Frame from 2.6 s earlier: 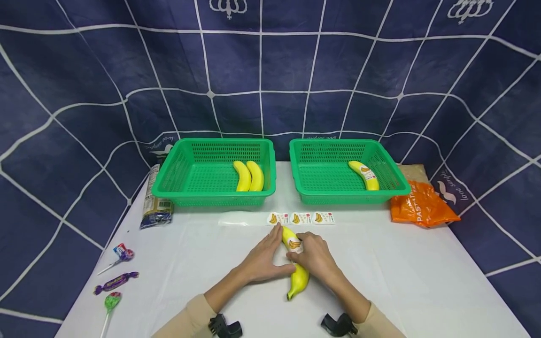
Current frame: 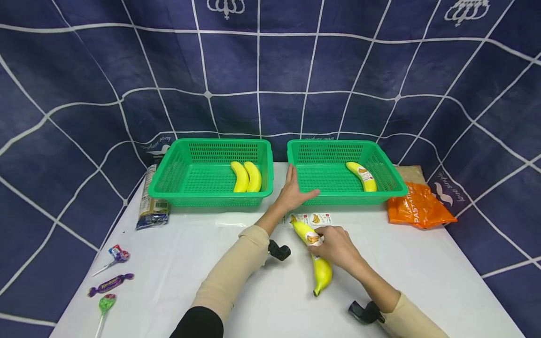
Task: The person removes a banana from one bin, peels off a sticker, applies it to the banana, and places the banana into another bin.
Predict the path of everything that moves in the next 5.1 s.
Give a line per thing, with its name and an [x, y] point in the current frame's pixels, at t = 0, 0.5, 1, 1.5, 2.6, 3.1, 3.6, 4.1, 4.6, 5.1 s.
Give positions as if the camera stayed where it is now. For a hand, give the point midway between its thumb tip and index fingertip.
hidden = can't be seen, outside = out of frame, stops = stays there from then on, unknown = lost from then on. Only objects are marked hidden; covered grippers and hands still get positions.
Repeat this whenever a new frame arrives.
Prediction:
yellow banana with label: [318, 254] [343, 235] [365, 183] [367, 162] [356, 168] [352, 172] stops
right hand: [310, 245] [332, 221] [356, 174] [359, 155] [353, 166] [353, 172] unknown

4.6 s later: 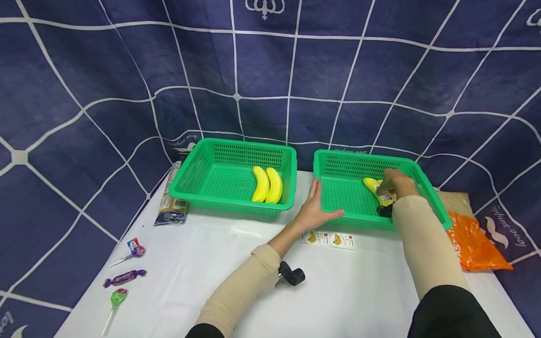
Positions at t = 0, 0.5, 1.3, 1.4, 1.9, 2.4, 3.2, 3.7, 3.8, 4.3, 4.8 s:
left hand: [330, 195] [330, 194] [331, 193] [331, 193] [289, 197] [198, 178] [178, 179] stops
right hand: [384, 193] [384, 187] [379, 180] [378, 181] [375, 187] [370, 190] [364, 195] [350, 195] [346, 195] [314, 186] [279, 174]

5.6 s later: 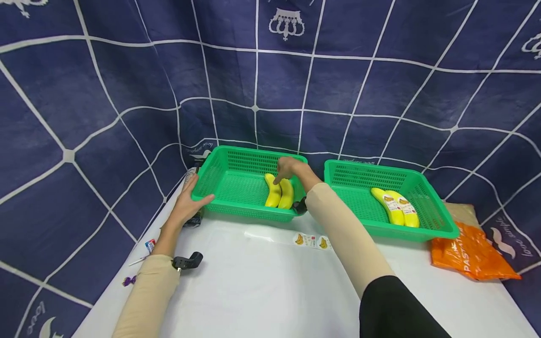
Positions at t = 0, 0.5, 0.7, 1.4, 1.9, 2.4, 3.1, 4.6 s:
yellow banana: [274, 191] [274, 191] [274, 191] [272, 191] [272, 192] [272, 184] [288, 181] [322, 226]
right hand: [274, 181] [271, 180] [270, 180] [266, 187] [266, 186] [268, 176] [285, 168] [319, 219]

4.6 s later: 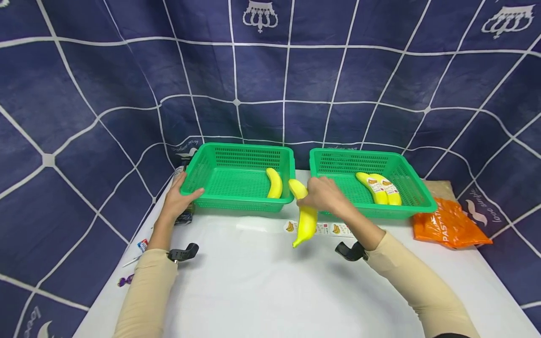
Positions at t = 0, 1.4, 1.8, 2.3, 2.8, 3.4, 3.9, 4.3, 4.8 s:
yellow banana: [307, 212] [310, 266] [311, 266] [310, 265] [310, 266] stops
right hand: [302, 206] [304, 261] stops

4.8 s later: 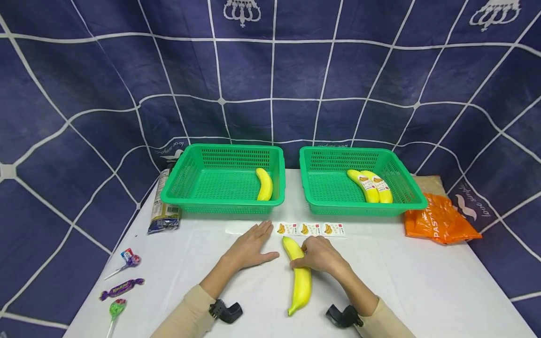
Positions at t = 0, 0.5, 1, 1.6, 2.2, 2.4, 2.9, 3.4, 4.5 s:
right hand: [294, 268] [295, 267] [297, 250] [283, 230] [279, 235] [278, 233] [274, 232] stops

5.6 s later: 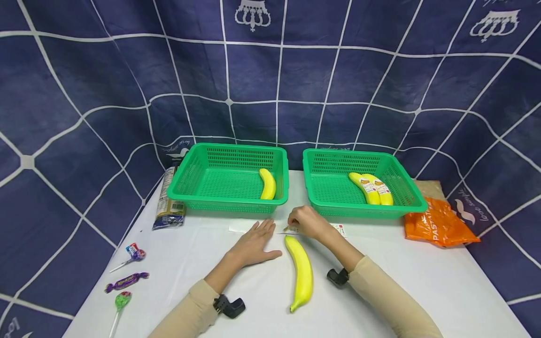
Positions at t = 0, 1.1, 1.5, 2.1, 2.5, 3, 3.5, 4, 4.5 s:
white banana sticker: [291, 227] [304, 228] [308, 229] [310, 241] [305, 255] [304, 260] stops
left hand: [274, 241] [274, 238] [285, 246] unknown
right hand: [290, 226] [304, 222] [308, 225] [311, 237] [306, 251] [305, 257] [304, 257] [302, 255] [302, 253]

